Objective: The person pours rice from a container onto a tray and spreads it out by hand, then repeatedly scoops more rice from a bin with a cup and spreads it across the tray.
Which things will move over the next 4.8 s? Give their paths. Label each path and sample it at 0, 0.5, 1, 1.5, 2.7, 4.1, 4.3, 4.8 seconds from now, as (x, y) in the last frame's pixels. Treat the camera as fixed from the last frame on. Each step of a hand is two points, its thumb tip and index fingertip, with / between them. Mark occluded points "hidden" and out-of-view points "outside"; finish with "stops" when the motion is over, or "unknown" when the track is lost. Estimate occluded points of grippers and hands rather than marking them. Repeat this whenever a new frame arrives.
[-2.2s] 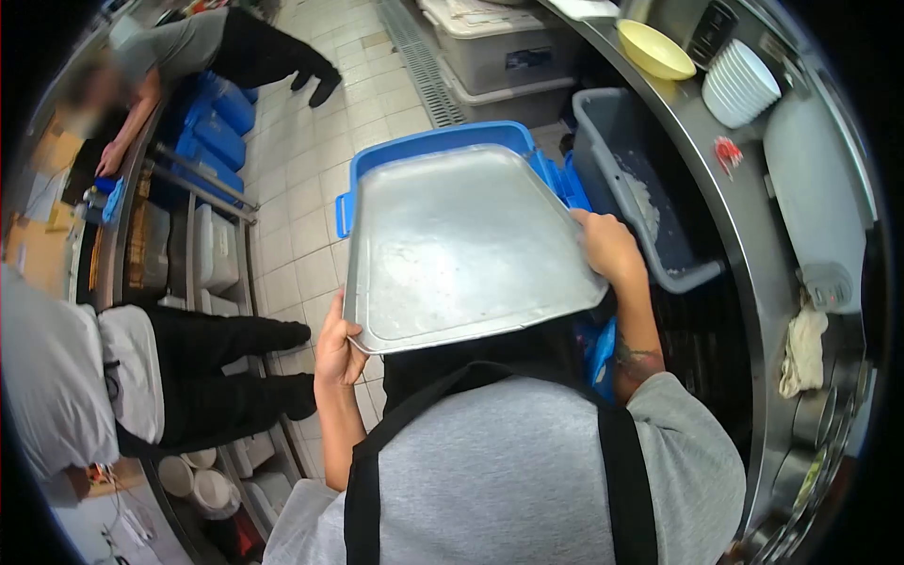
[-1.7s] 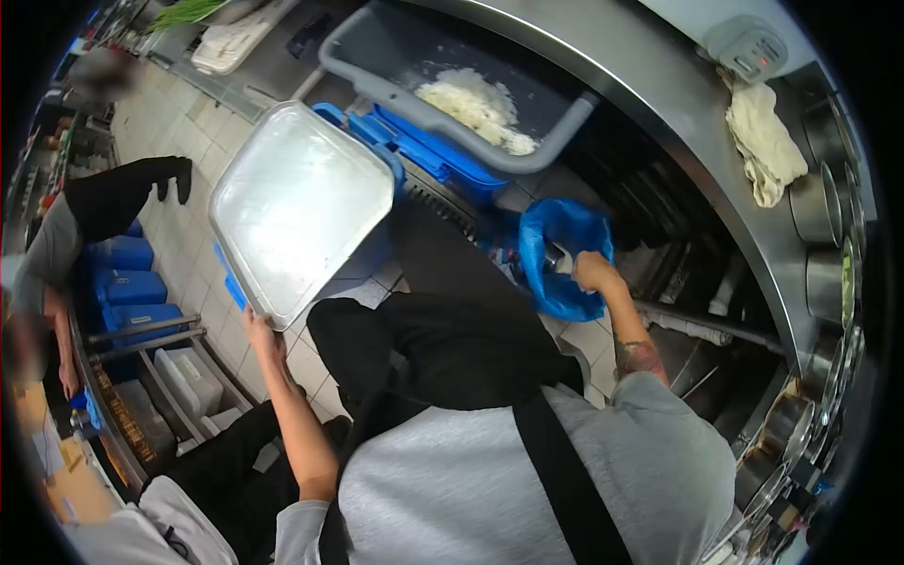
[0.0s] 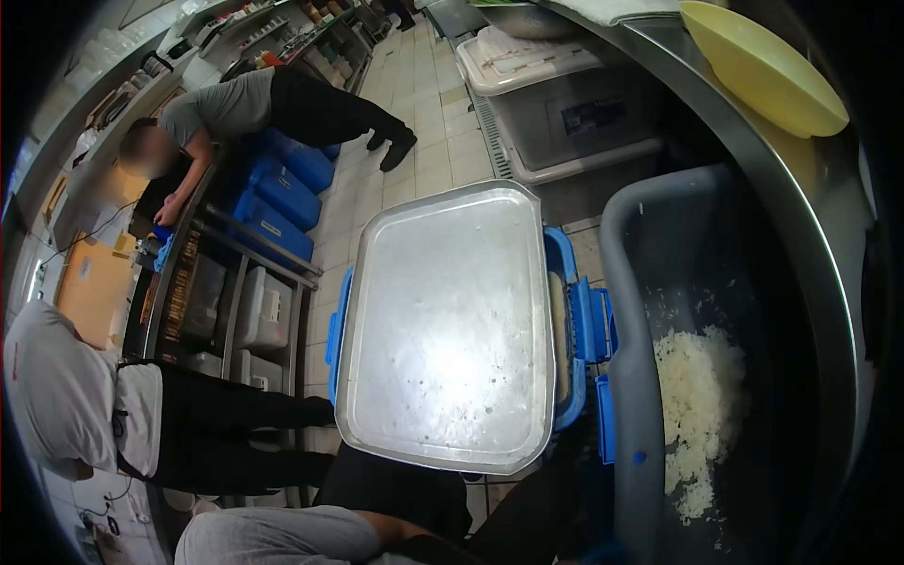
stainless steel cup: hidden hidden hidden outside (515, 449) outside hidden hidden
blue plastic bag: hidden hidden outside outside outside outside outside (612, 564)

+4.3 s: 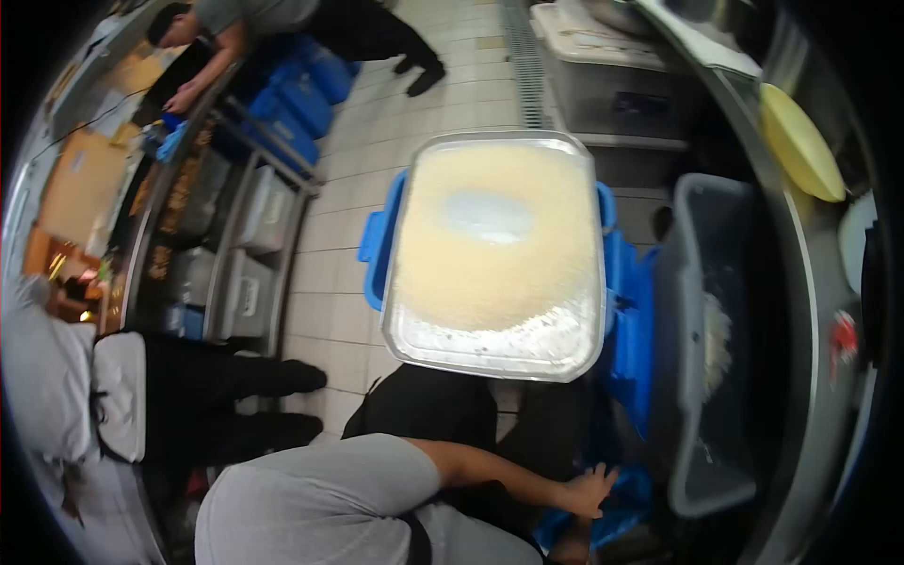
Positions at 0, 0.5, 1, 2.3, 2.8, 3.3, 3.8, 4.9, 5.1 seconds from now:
stainless steel cup: hidden hidden hidden (607, 488) (559, 242) (529, 81) (603, 481) hidden hidden
blue plastic bag: (600, 511) (597, 492) (605, 495) (569, 514) stops
left hand: (596, 514)/(611, 471) (601, 496)/(604, 494) (611, 490)/(622, 487) (427, 268)/(430, 260) (396, 251)/(399, 238) (397, 251)/(399, 238) (399, 253)/(397, 240) (395, 267)/(394, 253) (396, 267)/(394, 253)
right hand: (573, 480)/(577, 463) (546, 450)/(547, 437) (543, 472)/(545, 459) (588, 526)/(613, 483) (590, 268)/(606, 208) (550, 120)/(525, 66) (588, 515)/(609, 477) (459, 289)/(454, 264) (471, 242)/(470, 219)

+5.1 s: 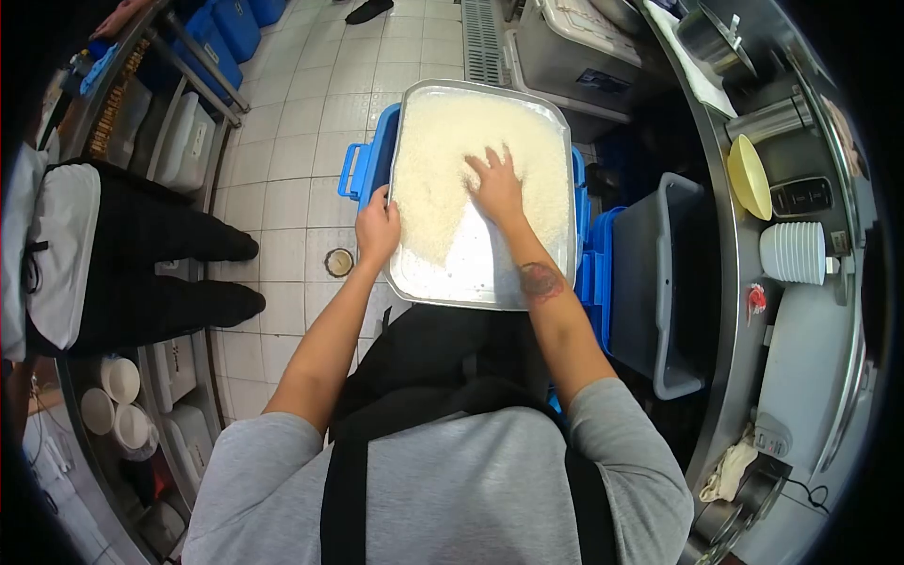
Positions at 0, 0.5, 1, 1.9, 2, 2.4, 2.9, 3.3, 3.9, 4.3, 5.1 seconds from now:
right hand: (468, 184)/(468, 162) (508, 226)/(497, 206) (495, 235)/(521, 204) (493, 201)/(493, 211) (508, 177)/(505, 205) (429, 202)/(437, 183) (482, 193)/(480, 178) (489, 186)/(489, 201) (442, 250)/(435, 226) (478, 206)/(473, 188) (516, 198)/(501, 215)

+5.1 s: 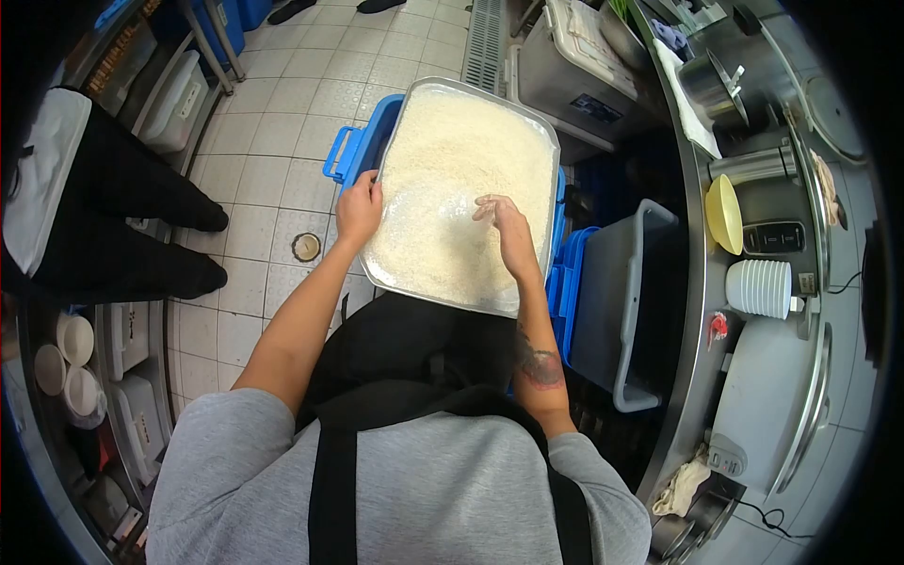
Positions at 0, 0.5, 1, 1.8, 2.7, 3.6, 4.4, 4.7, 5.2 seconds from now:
right hand: (502, 201)/(484, 216) (449, 253)/(472, 220) (499, 216)/(495, 197) (452, 236)/(471, 213) (436, 220)/(452, 202) (480, 153)/(485, 139) (453, 140)/(444, 127) (406, 176)/(416, 155) (498, 182)/(484, 157)

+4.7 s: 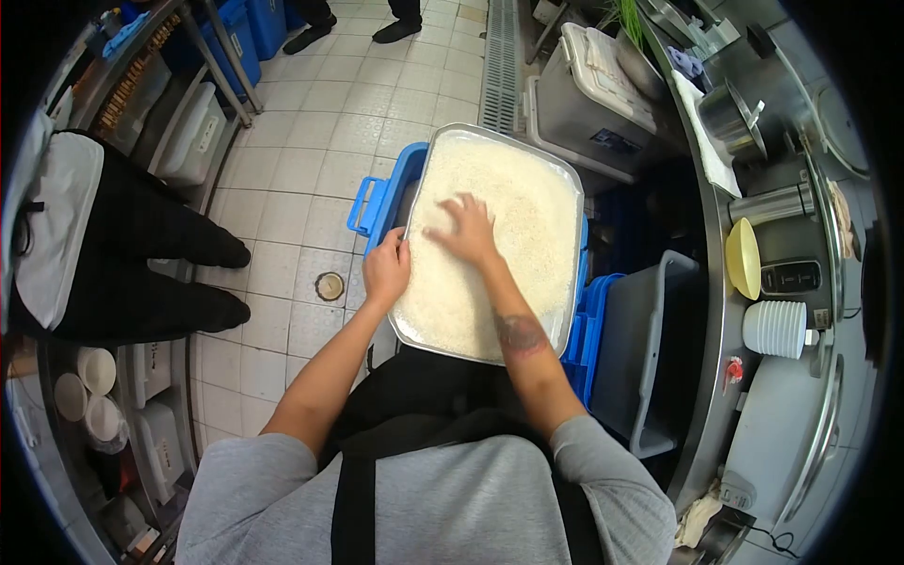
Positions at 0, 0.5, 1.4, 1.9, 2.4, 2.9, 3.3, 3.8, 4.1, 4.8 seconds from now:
right hand: (431, 232)/(441, 210) (524, 241)/(510, 215) (504, 277)/(502, 255) (501, 224)/(512, 205) (519, 241)/(510, 219) (496, 175)/(507, 161) (487, 242)/(478, 223) (540, 185)/(542, 171) (507, 229)/(520, 213) (519, 175)/(532, 161)

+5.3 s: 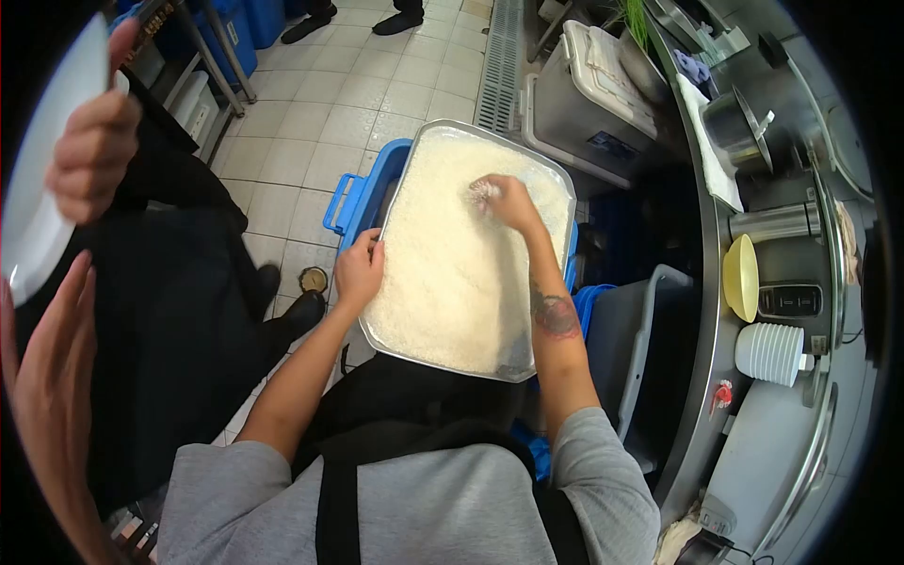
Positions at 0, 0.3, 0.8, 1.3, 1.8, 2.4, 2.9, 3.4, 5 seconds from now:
right hand: (488, 202)/(477, 188) (458, 167)/(463, 146) (460, 250)/(458, 230) (466, 272)/(483, 235) (450, 304)/(466, 265) (451, 263)/(443, 248) (477, 296)/(470, 277) (510, 280)/(515, 249) (509, 294)/(519, 266)

